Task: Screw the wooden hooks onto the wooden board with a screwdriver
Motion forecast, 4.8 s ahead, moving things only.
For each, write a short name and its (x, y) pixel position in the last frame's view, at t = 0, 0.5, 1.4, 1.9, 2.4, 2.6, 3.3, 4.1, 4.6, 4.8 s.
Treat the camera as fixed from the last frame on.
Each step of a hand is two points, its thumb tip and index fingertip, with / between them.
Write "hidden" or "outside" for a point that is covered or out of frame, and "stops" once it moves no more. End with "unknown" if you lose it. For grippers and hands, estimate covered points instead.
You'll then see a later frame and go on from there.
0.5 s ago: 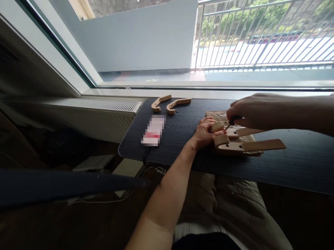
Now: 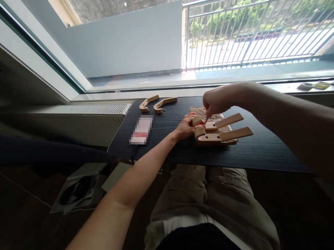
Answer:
black-handled screwdriver: (208, 117) (208, 112) (205, 117) (206, 114) (222, 105) (241, 109) (242, 110) (251, 122) (259, 139) (236, 148)
wooden board with two attached hooks: (212, 127) (212, 126) (210, 124) (211, 125) (212, 121) (211, 121) (213, 121) (214, 119) (206, 125) (209, 127)
left hand: (205, 128)/(203, 125) (205, 126)/(204, 125) (205, 128)/(204, 123) (202, 127)/(205, 121) (202, 128)/(205, 119) (202, 128)/(204, 116) (200, 131)/(202, 119) (204, 136)/(194, 117) (193, 112)/(191, 103) (200, 112)/(198, 107)
right hand: (204, 115)/(209, 112) (213, 113)/(212, 118) (208, 113)/(203, 118) (211, 113)/(201, 116) (223, 104)/(235, 109) (238, 110)/(236, 112) (234, 111)/(230, 116) (242, 120)/(237, 126) (248, 136)/(242, 135) (231, 142)/(230, 134)

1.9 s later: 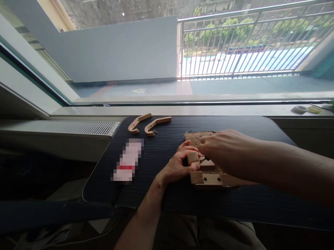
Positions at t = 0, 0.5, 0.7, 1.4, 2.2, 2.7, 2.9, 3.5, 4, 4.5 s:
black-handled screwdriver: (205, 158) (224, 147) (245, 150) (246, 150) (257, 168) (271, 198) (244, 206) (231, 166) (244, 172) (249, 177)
wooden board with two attached hooks: (210, 164) (211, 159) (210, 159) (213, 158) (213, 159) (204, 161) (207, 162) (205, 173) (207, 170) (207, 170)
left hand: (200, 167)/(203, 158) (200, 168)/(203, 156) (200, 169)/(201, 152) (197, 170)/(199, 154) (202, 190)/(189, 153) (189, 143)/(186, 131) (197, 143)/(194, 134) (193, 178)/(179, 162) (158, 135)/(156, 129) (151, 135)/(153, 132)
right hand: (211, 159)/(199, 159) (225, 146)/(239, 155) (242, 153)/(240, 152) (237, 152)/(231, 152) (248, 166)/(240, 167) (257, 193)/(248, 183) (236, 198)/(234, 180) (223, 167)/(220, 158) (235, 175)/(229, 167) (239, 177)/(232, 171)

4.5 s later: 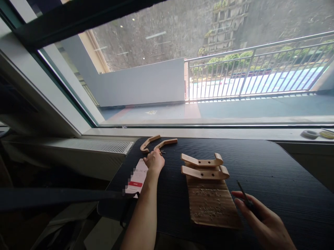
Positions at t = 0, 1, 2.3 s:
black-handled screwdriver: (248, 202) (230, 180) (260, 226)
curved wooden hook: (164, 143) (172, 133) (214, 203)
left hand: (159, 155)/(161, 152) (182, 140)/(181, 144) (190, 202)/(192, 189)
right hand: (236, 200)/(232, 195) (217, 179)/(211, 170) (249, 214)/(240, 195)

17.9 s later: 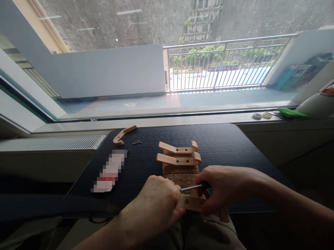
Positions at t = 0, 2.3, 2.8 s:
curved wooden hook: (194, 203) hidden (183, 184)

